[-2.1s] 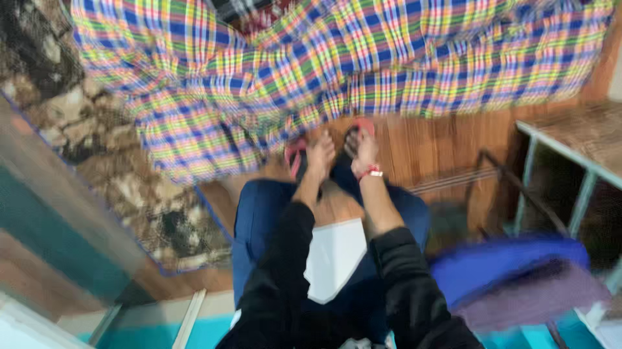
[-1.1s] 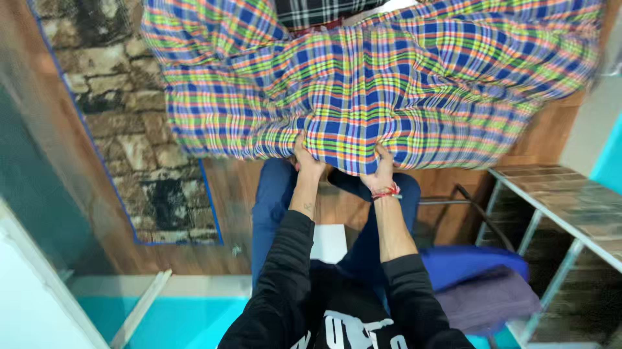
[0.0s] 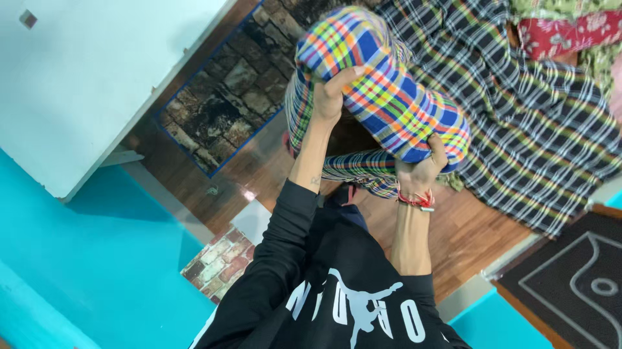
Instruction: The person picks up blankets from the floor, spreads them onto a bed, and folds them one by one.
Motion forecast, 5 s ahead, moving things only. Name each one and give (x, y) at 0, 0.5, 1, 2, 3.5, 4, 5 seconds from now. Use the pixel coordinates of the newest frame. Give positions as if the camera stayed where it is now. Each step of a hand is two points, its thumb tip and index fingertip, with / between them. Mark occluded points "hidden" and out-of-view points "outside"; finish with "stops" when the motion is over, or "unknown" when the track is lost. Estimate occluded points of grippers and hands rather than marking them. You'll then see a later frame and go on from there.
multicolored plaid padded blanket: (374, 102) outside outside outside outside outside outside
left hand: (357, 72)/(356, 52) outside outside (120, 43)/(121, 42) (163, 38)/(178, 59) (108, 23)/(128, 27) (116, 42)/(120, 60)
right hand: (433, 135)/(425, 117) outside outside (170, 6)/(175, 9) (189, 26)/(206, 36) (160, 18)/(161, 23) (104, 39)/(102, 34)

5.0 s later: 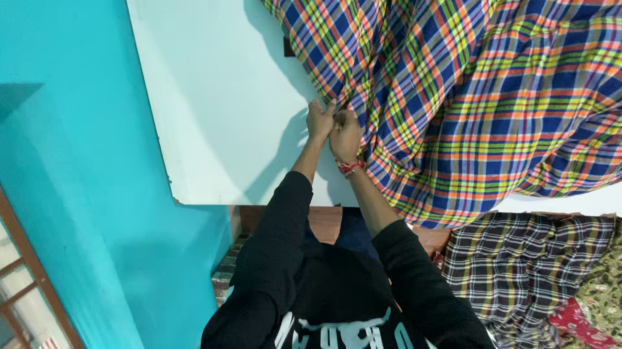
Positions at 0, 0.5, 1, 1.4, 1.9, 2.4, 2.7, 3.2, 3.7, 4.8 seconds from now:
multicolored plaid padded blanket: (466, 92) (408, 100) (342, 88) (309, 99) (329, 117) (342, 107) (348, 103) (376, 102) (387, 116) (447, 122)
left hand: (335, 101)/(317, 101) (295, 104)/(286, 100) (267, 191)/(263, 191) (221, 170)/(206, 154) (229, 172)/(207, 161) (338, 201)/(333, 183) (401, 229)/(404, 216) (456, 206)/(456, 192) (475, 177)/(464, 156) (539, 193)/(529, 205)
right hand: (337, 122)/(339, 113) (296, 108)/(300, 96) (260, 179)/(260, 167) (232, 171)/(227, 145) (235, 175)/(227, 150) (342, 201)/(350, 184) (402, 221)/(409, 213) (459, 206)/(463, 202) (465, 174)/(455, 178) (535, 196)/(545, 193)

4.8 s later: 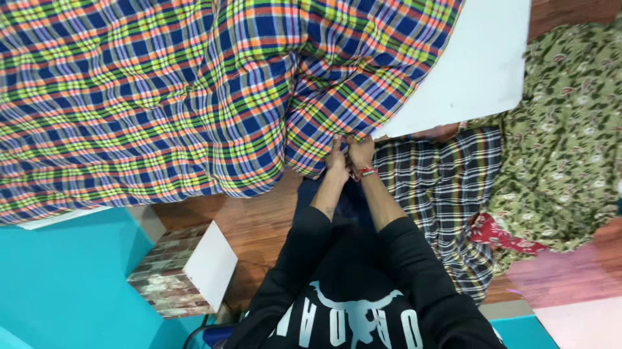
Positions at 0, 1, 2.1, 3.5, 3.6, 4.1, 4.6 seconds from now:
multicolored plaid padded blanket: (199, 87) (252, 90) (344, 40) outside outside outside outside
left hand: (341, 130)/(351, 143) (431, 103)/(403, 116) (446, 89)/(447, 86) outside outside outside (515, 10)/(504, 20)
right hand: (348, 133)/(361, 128) (438, 98)/(445, 83) (499, 27)/(493, 29) outside outside outside outside

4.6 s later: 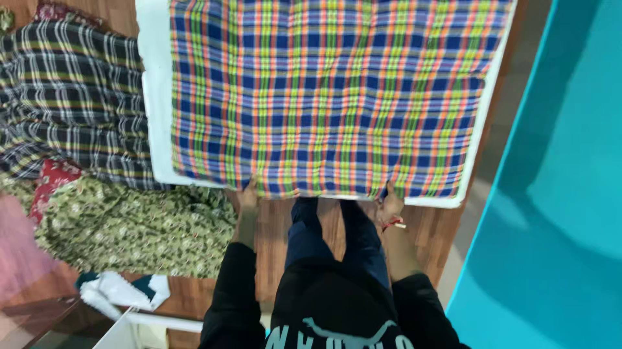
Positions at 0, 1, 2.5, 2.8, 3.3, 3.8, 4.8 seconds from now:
multicolored plaid padded blanket: (330, 78) (326, 96) (260, 30) stops
left hand: (236, 172)/(238, 171) (232, 178)/(238, 178) (453, 190)/(452, 188) (486, 179)/(481, 180) (555, 61)/(553, 65) outside outside
right hand: (387, 180)/(386, 183) (395, 182)/(399, 184) (481, 194)/(479, 192) (512, 192)/(507, 191) (587, 61)/(576, 66) outside outside

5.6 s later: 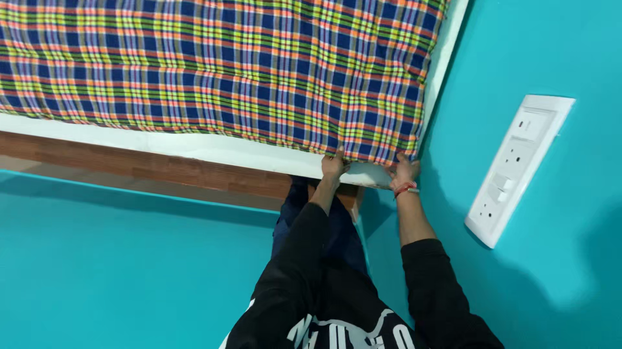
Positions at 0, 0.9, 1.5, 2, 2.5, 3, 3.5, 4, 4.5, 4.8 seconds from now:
multicolored plaid padded blanket: (224, 58) (240, 71) outside outside outside outside outside outside outside outside
left hand: (343, 149)/(342, 153) (364, 147)/(352, 128) (311, 162)/(293, 138) (230, 139)/(221, 122) (209, 152)/(187, 137) (189, 170)/(173, 167) (146, 159)/(140, 160) (92, 141)/(96, 142) (68, 110)/(81, 118) (48, 107)/(68, 116)
right hand: (398, 153)/(415, 156) (375, 155)/(391, 130) (361, 166)/(366, 136) (243, 146)/(236, 116) (211, 156)/(209, 132) (194, 167)/(189, 147) (156, 144)/(158, 138) (99, 123)/(108, 126) (92, 106)/(107, 121) (85, 105)/(92, 118)

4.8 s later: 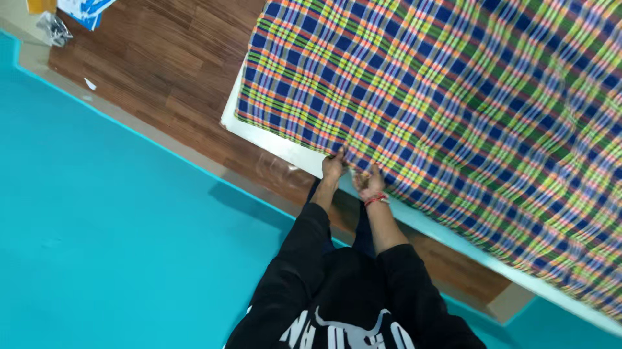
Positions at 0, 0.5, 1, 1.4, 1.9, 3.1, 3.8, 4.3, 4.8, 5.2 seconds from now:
multicolored plaid padded blanket: (462, 102) (455, 120) (427, 34) stops
left hand: (345, 146)/(341, 150) (329, 157)/(328, 156) (341, 167)/(342, 171) (354, 177)/(353, 179) (292, 163)/(295, 163) outside outside outside outside outside
right hand: (377, 157)/(363, 162) (362, 170)/(362, 174) (367, 185)/(364, 182) (367, 182)/(362, 182) (320, 162)/(318, 162) outside/(207, 7) outside outside outside outside

